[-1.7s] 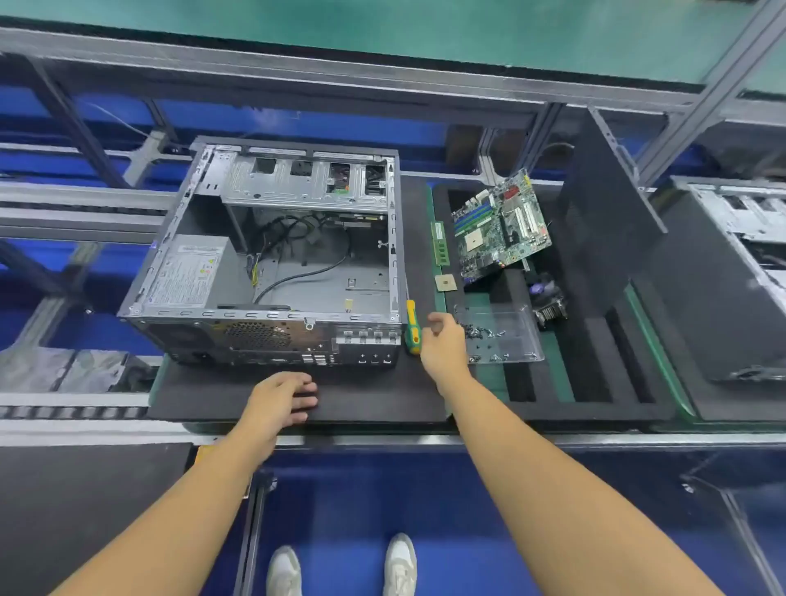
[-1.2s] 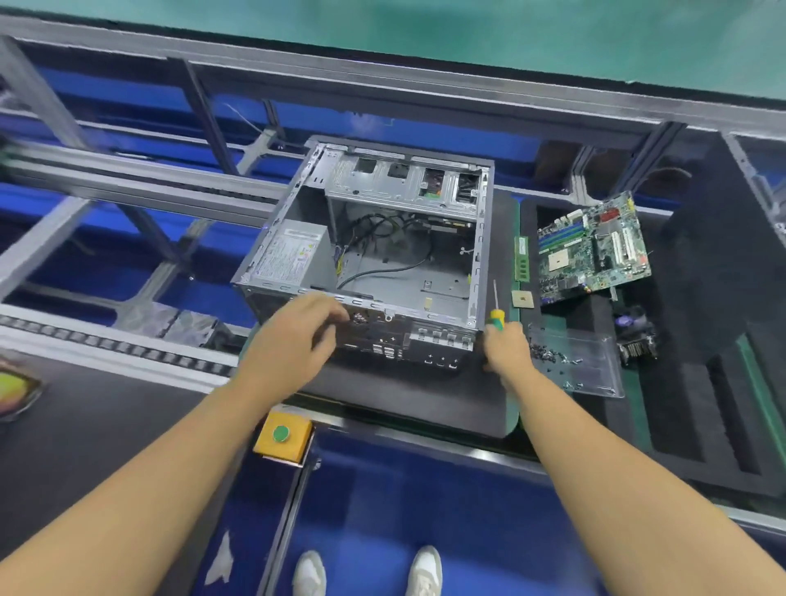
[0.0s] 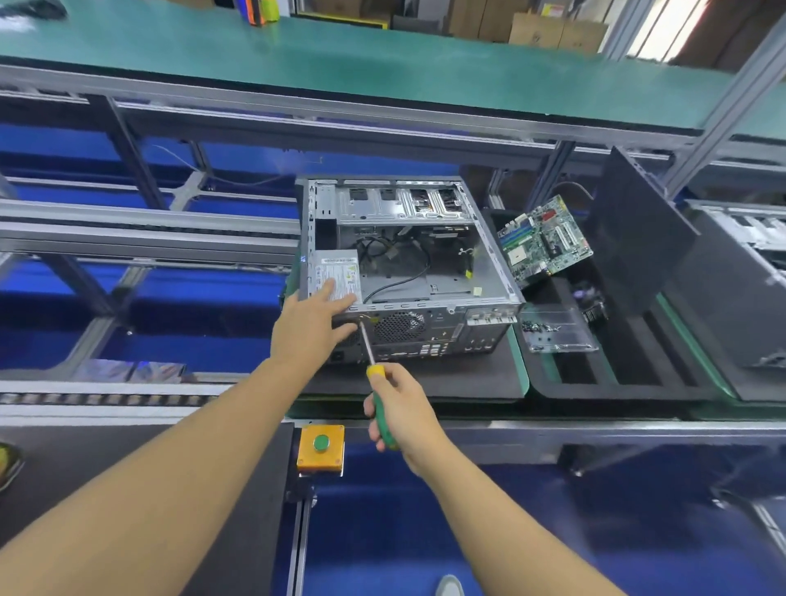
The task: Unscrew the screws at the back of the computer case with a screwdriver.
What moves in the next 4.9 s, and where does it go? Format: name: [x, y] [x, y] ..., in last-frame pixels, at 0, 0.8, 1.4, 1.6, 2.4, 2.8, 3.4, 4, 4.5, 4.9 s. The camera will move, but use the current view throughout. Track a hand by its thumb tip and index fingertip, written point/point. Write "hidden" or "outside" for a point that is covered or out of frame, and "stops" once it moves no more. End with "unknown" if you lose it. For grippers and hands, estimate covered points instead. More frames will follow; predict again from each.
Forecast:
green and yellow screwdriver: [378, 381] [377, 378] [373, 377] [374, 376] [363, 366] [366, 350] [374, 378] stops
left hand: [356, 323]/[353, 295] [351, 320]/[349, 294] [351, 321]/[350, 295] [351, 321]/[349, 295] [349, 319]/[350, 294] [386, 349]/[372, 384] [372, 354]/[387, 374] [396, 369]/[391, 381] [389, 370]/[384, 387] [379, 367]/[389, 379]
right hand: [373, 373]/[363, 374] [375, 369]/[363, 368] [369, 365]/[348, 371] [372, 361]/[353, 369] [355, 364]/[358, 373] [379, 364]/[381, 368] [369, 398]/[374, 405] [367, 405]/[376, 404] [360, 409]/[378, 402] [364, 407]/[369, 403]

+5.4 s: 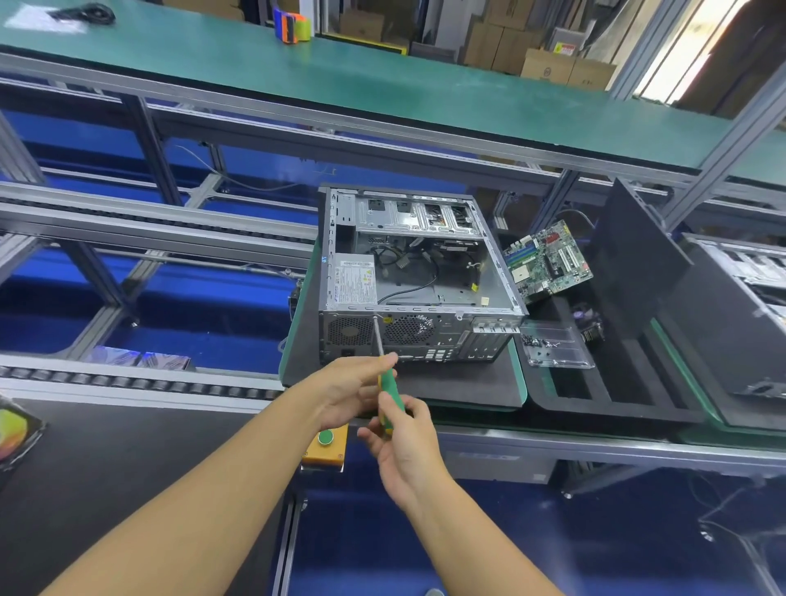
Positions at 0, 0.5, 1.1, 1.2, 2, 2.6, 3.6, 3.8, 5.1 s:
green and yellow screwdriver: [387, 377] [386, 376] [388, 378] [389, 378] [414, 391] [624, 367] [491, 354] [410, 379] [331, 402]
left hand: [399, 361]/[402, 372] [383, 344]/[389, 350] [381, 315]/[383, 323] [379, 317]/[383, 323] [369, 390]/[381, 379] [548, 351]/[557, 350] [419, 281]/[434, 266] [325, 314]/[345, 282] [327, 329]/[338, 288]
right hand: [381, 395]/[382, 398] [382, 400]/[385, 395] [383, 396]/[390, 388] [381, 399]/[393, 387] [415, 413]/[411, 409] [623, 386]/[619, 376] [492, 354]/[474, 353] [407, 383]/[399, 385] [333, 406]/[320, 410]

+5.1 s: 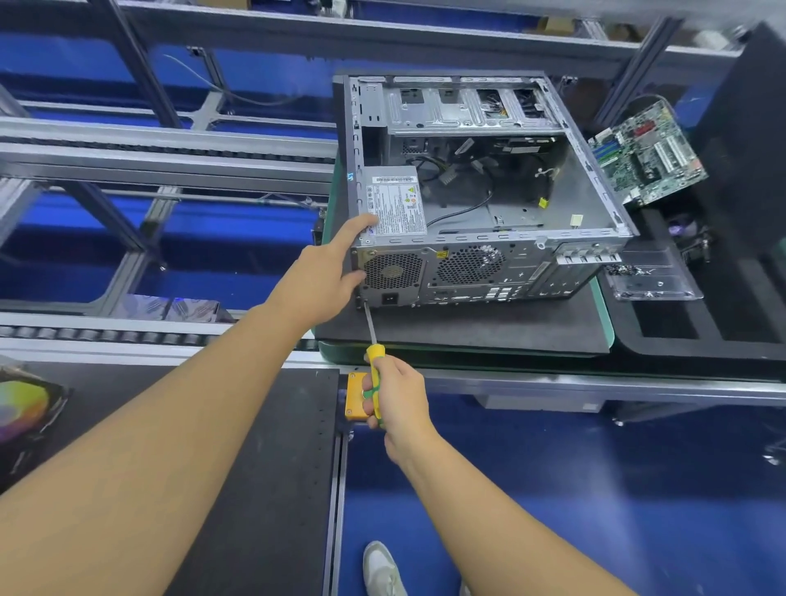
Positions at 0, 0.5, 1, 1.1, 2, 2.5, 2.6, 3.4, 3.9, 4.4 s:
left hand: [362, 271]/[373, 214] [362, 269]/[373, 215] [381, 340]/[377, 365] [394, 348]/[388, 369] [376, 363]/[389, 363] [378, 356]/[388, 357] [376, 353]/[390, 358] [386, 354]/[382, 350] [381, 354]/[381, 353] [370, 305]/[370, 311]
right hand: [378, 363]/[363, 370] [365, 368]/[364, 376] [361, 360]/[364, 372] [358, 366]/[371, 365] [379, 386]/[355, 412] [377, 383]/[362, 404] [385, 390]/[365, 402] [357, 391]/[363, 391] [360, 393]/[366, 391] [365, 393]/[379, 384]

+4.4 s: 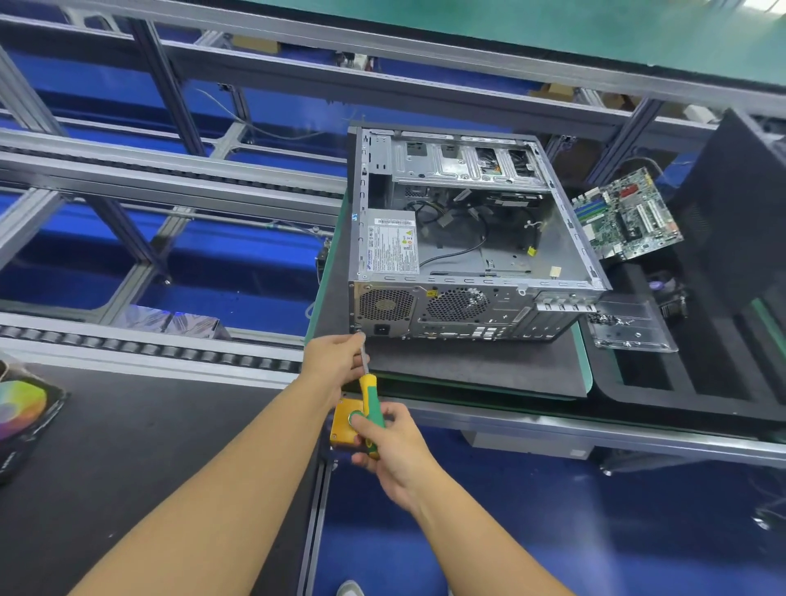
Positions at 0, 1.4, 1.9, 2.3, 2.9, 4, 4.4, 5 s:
green and yellow screwdriver: [370, 392] outside [748, 345] [553, 354] [426, 377] [383, 365] [389, 363] [378, 363]
left hand: [363, 335]/[363, 340] [623, 316]/[635, 320] [700, 292]/[715, 298] [455, 260]/[476, 247] [368, 301]/[382, 250] [373, 295]/[384, 255] [373, 295]/[385, 255] [364, 299]/[384, 253]
right hand: [351, 418]/[365, 410] outside/[750, 369] [746, 346]/[714, 349] [556, 354]/[523, 351] [427, 376]/[409, 385] [384, 360]/[368, 359] [386, 359]/[363, 358] unknown

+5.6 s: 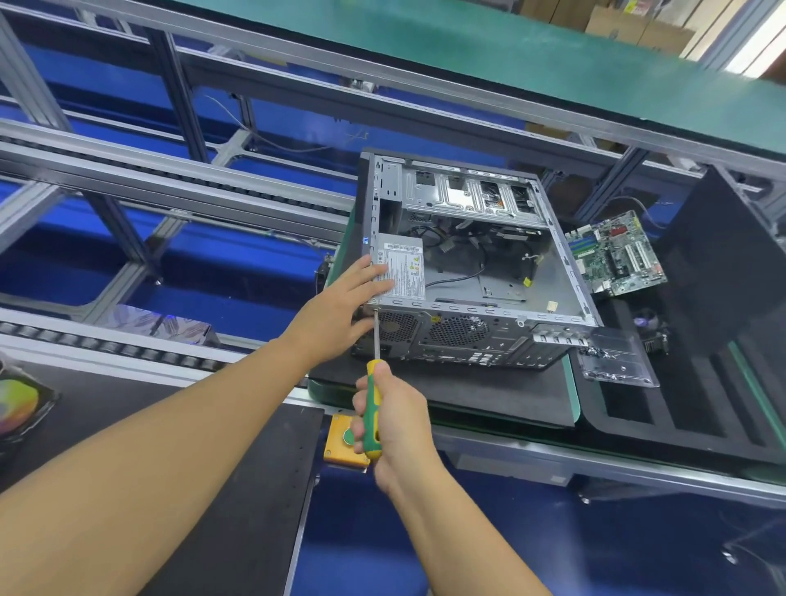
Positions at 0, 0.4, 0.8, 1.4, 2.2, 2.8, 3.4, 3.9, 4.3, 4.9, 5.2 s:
green and yellow screwdriver: [373, 383] [382, 372] [375, 388] [381, 385] [375, 387] [372, 389] [381, 388] [376, 390] [381, 388] [387, 388] [400, 395]
left hand: [370, 319]/[391, 279] [369, 318]/[352, 301] [382, 363]/[387, 365] [390, 384]/[388, 383] [374, 374]/[385, 373] [375, 373]/[379, 363] [381, 373]/[393, 374] [382, 371]/[393, 366] [384, 372]/[391, 355] [383, 307]/[381, 318] [378, 311]/[378, 316]
right hand: [380, 367]/[360, 389] [367, 365]/[384, 375] [373, 369]/[368, 381] [345, 421]/[366, 417] [376, 416]/[347, 426] [376, 412]/[344, 420] [382, 408]/[352, 417] [377, 405]/[344, 412] [385, 393]/[357, 403] [361, 409]/[378, 396] [389, 426]/[399, 407]

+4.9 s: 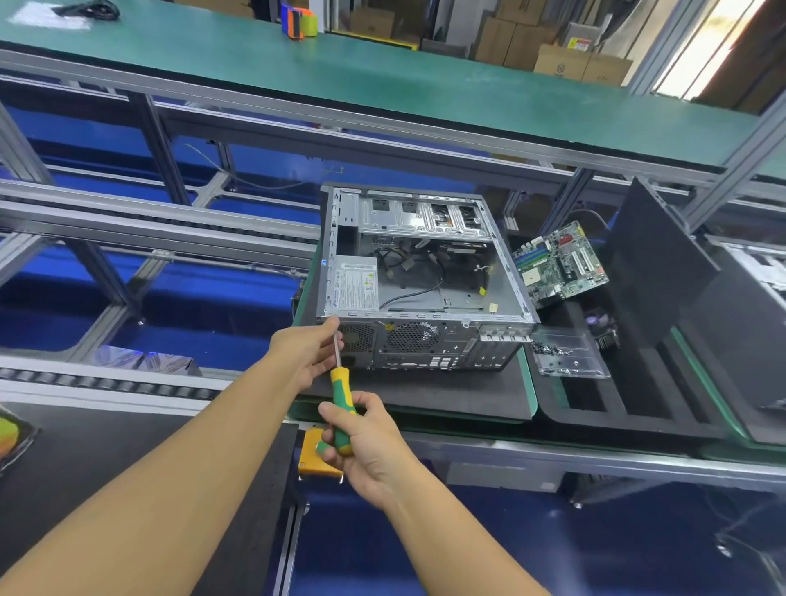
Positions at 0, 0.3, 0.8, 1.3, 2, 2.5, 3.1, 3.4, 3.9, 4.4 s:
green and yellow screwdriver: [341, 390] [353, 395] [353, 400] [413, 391] [677, 377] [660, 361] [476, 351] [414, 385] [398, 415] [390, 430]
left hand: [339, 319]/[339, 330] [336, 324]/[337, 329] [329, 325]/[341, 332] [338, 357]/[343, 364] [571, 352]/[579, 352] [589, 337]/[594, 338] [436, 350]/[449, 350] [379, 355]/[393, 356] [379, 390]/[390, 391] [371, 327]/[382, 320]
right hand: [317, 409]/[335, 398] [343, 422]/[354, 405] [344, 426]/[352, 411] [401, 422]/[411, 409] [669, 381]/[656, 382] [652, 367]/[643, 360] [472, 355]/[460, 353] [407, 387]/[402, 388] [394, 419]/[385, 421] [387, 432]/[380, 433]

